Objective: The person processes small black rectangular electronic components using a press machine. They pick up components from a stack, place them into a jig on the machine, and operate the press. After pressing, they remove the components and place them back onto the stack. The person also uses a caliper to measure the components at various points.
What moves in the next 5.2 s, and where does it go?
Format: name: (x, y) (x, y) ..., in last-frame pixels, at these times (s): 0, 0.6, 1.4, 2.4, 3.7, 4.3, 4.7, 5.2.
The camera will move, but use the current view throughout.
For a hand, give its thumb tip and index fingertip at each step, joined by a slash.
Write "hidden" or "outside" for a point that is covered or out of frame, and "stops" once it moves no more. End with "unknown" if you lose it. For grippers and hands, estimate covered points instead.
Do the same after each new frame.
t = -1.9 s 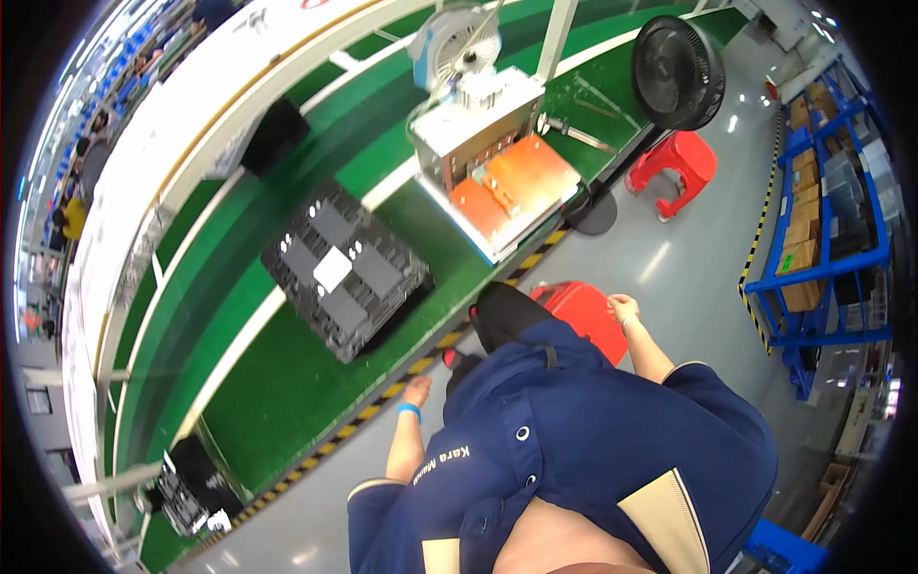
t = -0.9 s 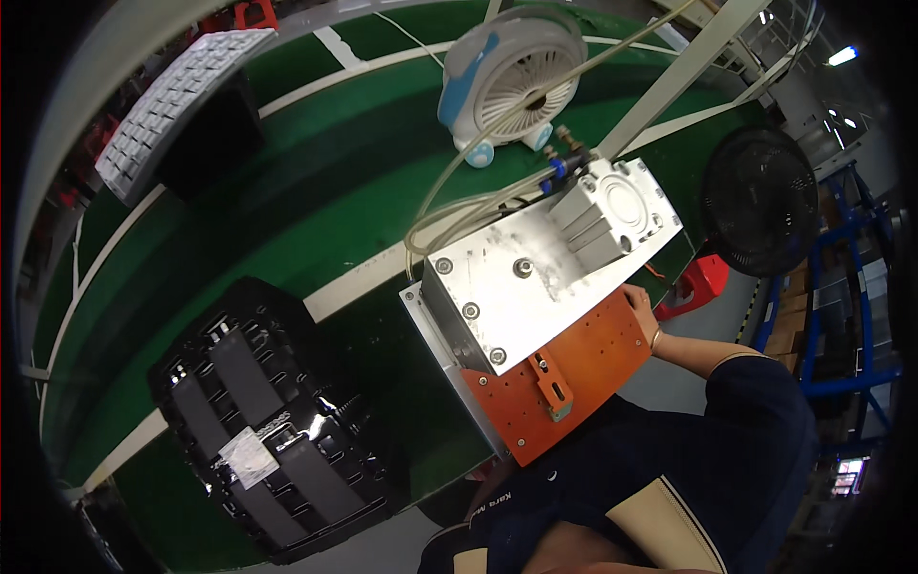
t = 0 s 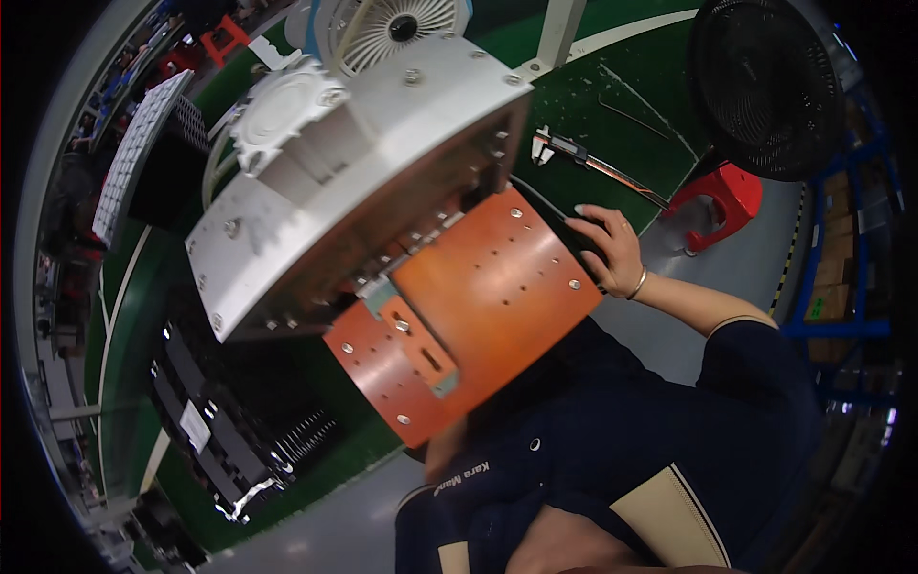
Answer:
left hand: (456, 373)/(451, 374) (342, 464)/(316, 421) (326, 453)/(299, 390) (360, 397)/(348, 378) (327, 436)/(324, 410) (336, 425)/(340, 401) (368, 428)/(368, 408) (193, 484)/(181, 473)
right hand: (584, 253)/(573, 221) (570, 261)/(530, 236) (544, 221)/(511, 206) (575, 170)/(523, 162) (559, 203)/(508, 204) (588, 354)/(593, 343) (612, 335)/(615, 328) (547, 390)/(524, 374)

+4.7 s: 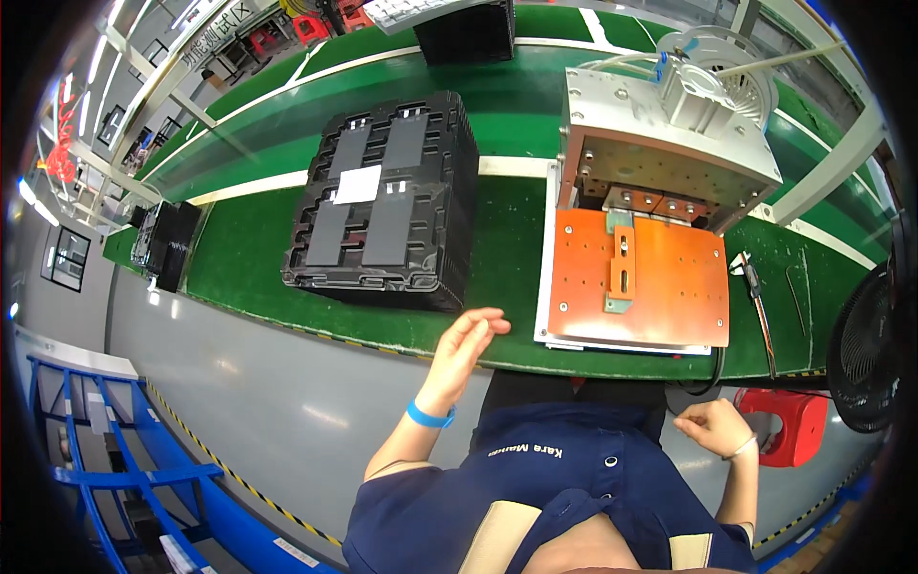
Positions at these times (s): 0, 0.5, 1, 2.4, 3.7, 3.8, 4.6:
stack of black plastic trays: (384, 201) (384, 201) (384, 201) (389, 235) stops
left hand: (483, 324)/(495, 312) (309, 212)/(308, 195) (294, 265)/(258, 266) (307, 297)/(273, 296) (392, 326)/(310, 325) (423, 335)/(337, 327) (449, 333)/(427, 315)
right hand: (680, 425)/(683, 425) (660, 396)/(650, 375) (565, 310)/(546, 290) (443, 120)/(461, 112) (487, 378)/(478, 348) (485, 378)/(477, 345) (481, 370)/(472, 340)

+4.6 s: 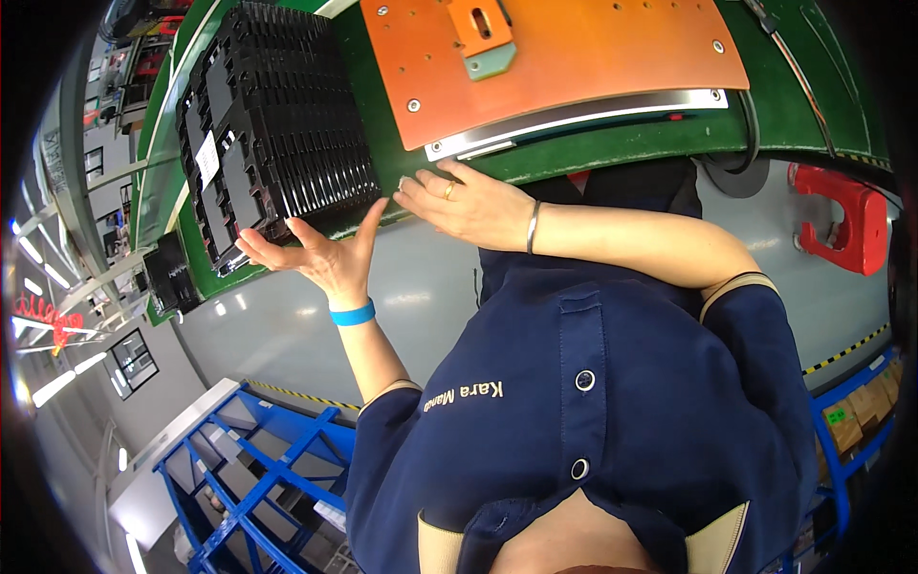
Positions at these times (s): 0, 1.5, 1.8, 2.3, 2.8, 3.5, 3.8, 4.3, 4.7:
right hand: (436, 218)/(402, 192) (421, 212)/(375, 186) (418, 216)/(387, 189) (413, 216)/(387, 188) (417, 214)/(383, 186) (417, 207)/(367, 185) (414, 208)/(364, 188) (409, 210)/(355, 191) (407, 212)/(354, 194)

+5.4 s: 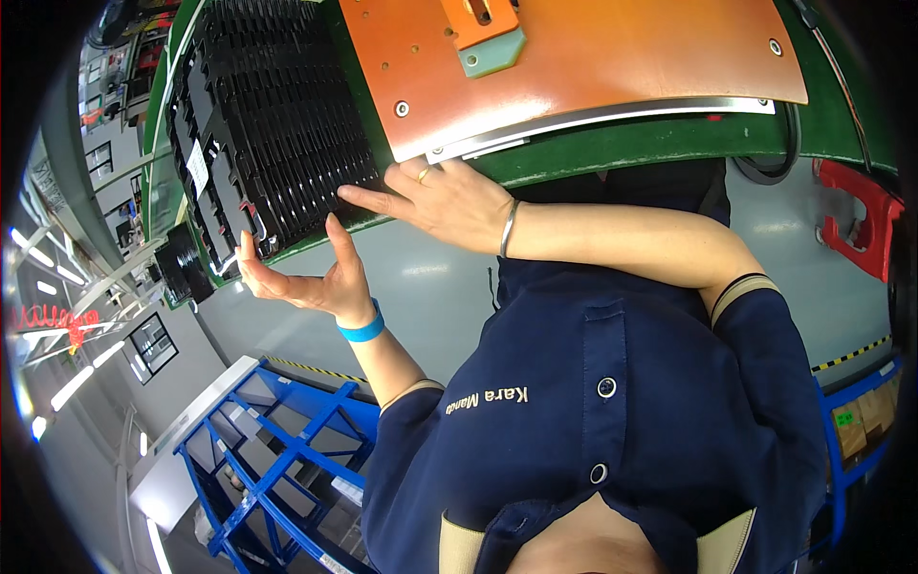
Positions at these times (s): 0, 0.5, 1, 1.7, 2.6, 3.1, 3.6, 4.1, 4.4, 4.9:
flat black rectangular cell with metal tabs: (199, 95) (199, 95) (199, 95) (199, 95) (199, 95) (199, 95) (199, 95) (199, 95) (207, 95) (221, 79)
flat black rectangular cell with metal tabs: hidden hidden hidden hidden (184, 133) (184, 133) (184, 133) (184, 133) (201, 113) (206, 107)
left hand: (325, 210)/(235, 262) (315, 218)/(225, 268) (313, 217)/(235, 257) (311, 219)/(229, 260) (292, 240)/(218, 267) (286, 242)/(222, 259) (313, 236)/(263, 236) (174, 163)/(167, 169) (206, 97)/(194, 120) (207, 94)/(198, 118)
right hand: (407, 206)/(343, 189) (401, 216)/(328, 197) (389, 226)/(318, 214) unknown

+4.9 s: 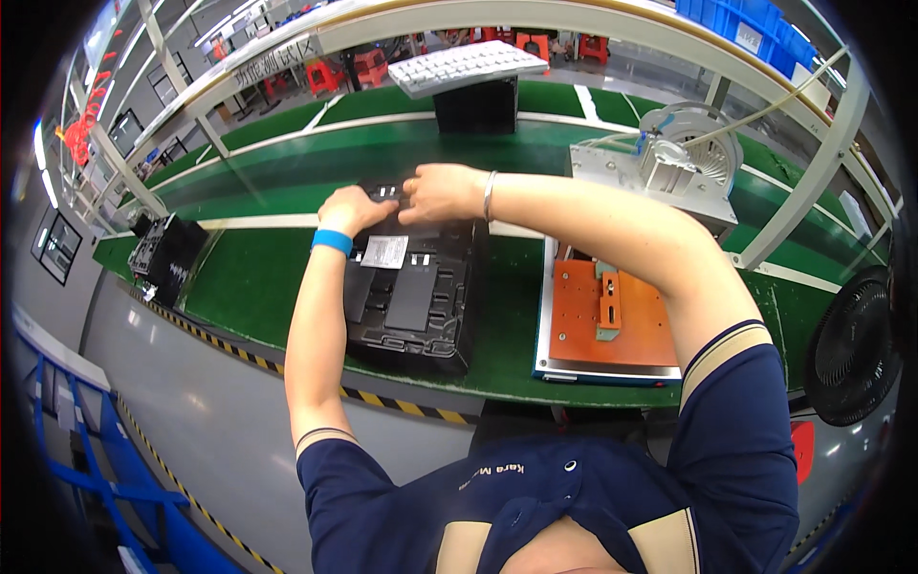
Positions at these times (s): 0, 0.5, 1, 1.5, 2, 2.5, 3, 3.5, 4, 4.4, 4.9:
flat black rectangular cell with metal tabs: (425, 218) (514, 276) (639, 318) (638, 306) stops
flat black rectangular cell with metal tabs: (380, 214) (369, 214) (452, 199) (476, 194) stops
left hand: (393, 208)/(357, 207) (370, 204)/(352, 202) (449, 181)/(434, 188) (488, 272)/(484, 214) (556, 231)/(581, 237) (494, 245)/(575, 226) (565, 317)/(570, 307) (613, 405)/(621, 343) (610, 411)/(619, 351) stops
right hand: (425, 218)/(413, 217) (542, 270)/(518, 254) (659, 328)/(641, 304) (654, 342)/(666, 309) (581, 358)/(589, 320) (574, 365)/(586, 332) (641, 353)/(656, 330) (640, 308)/(638, 290) (640, 306)/(639, 284) (641, 305)/(638, 287) (639, 317)/(625, 290)

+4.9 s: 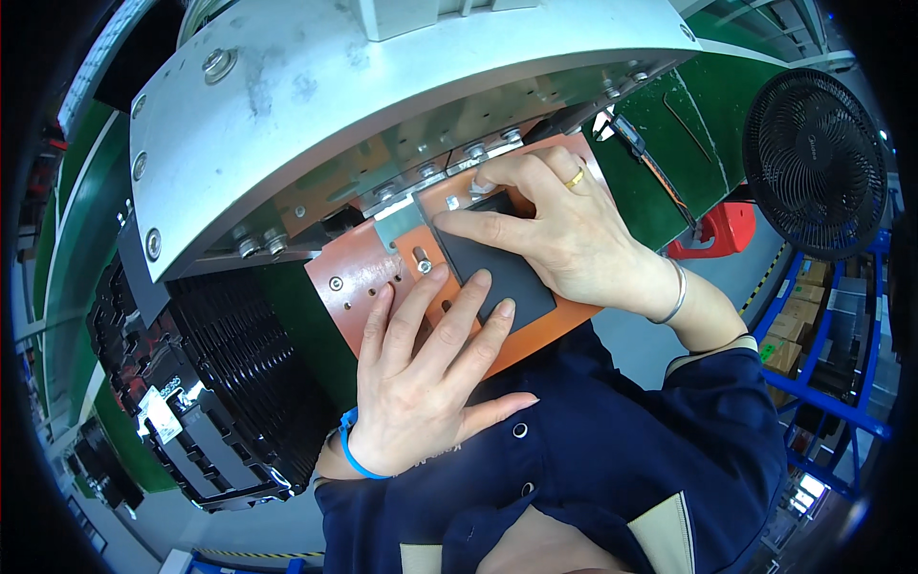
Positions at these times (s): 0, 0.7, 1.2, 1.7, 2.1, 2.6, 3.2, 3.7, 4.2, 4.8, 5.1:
flat black rectangular cell with metal tabs: (493, 261) (478, 235) (473, 230) (476, 247) (477, 238) (477, 237) (474, 230) (486, 241) (534, 451) (369, 320) (356, 323)
digital caliper: (648, 162) (648, 162) (648, 162) (648, 162) (648, 162) (648, 162) (648, 162) (648, 162) (648, 162) (643, 153) (660, 148)
left hand: (530, 405)/(497, 317) (517, 389)/(476, 278) (534, 397)/(485, 283) (533, 401)/(487, 291) (532, 393)/(486, 289) (527, 386)/(485, 289) (521, 373)/(484, 283) (516, 374)/(489, 292) (319, 356)/(439, 359) (335, 305)/(346, 270) (337, 306)/(346, 268)
right hand: (506, 238)/(459, 217) (515, 313)/(502, 261) (518, 313)/(504, 262) (523, 319)/(509, 265) (522, 316)/(508, 263) (522, 313)/(508, 264) (524, 307)/(506, 257) (517, 233)/(508, 163) (538, 412)/(534, 417) (646, 173)/(650, 147) (667, 170)/(673, 146)

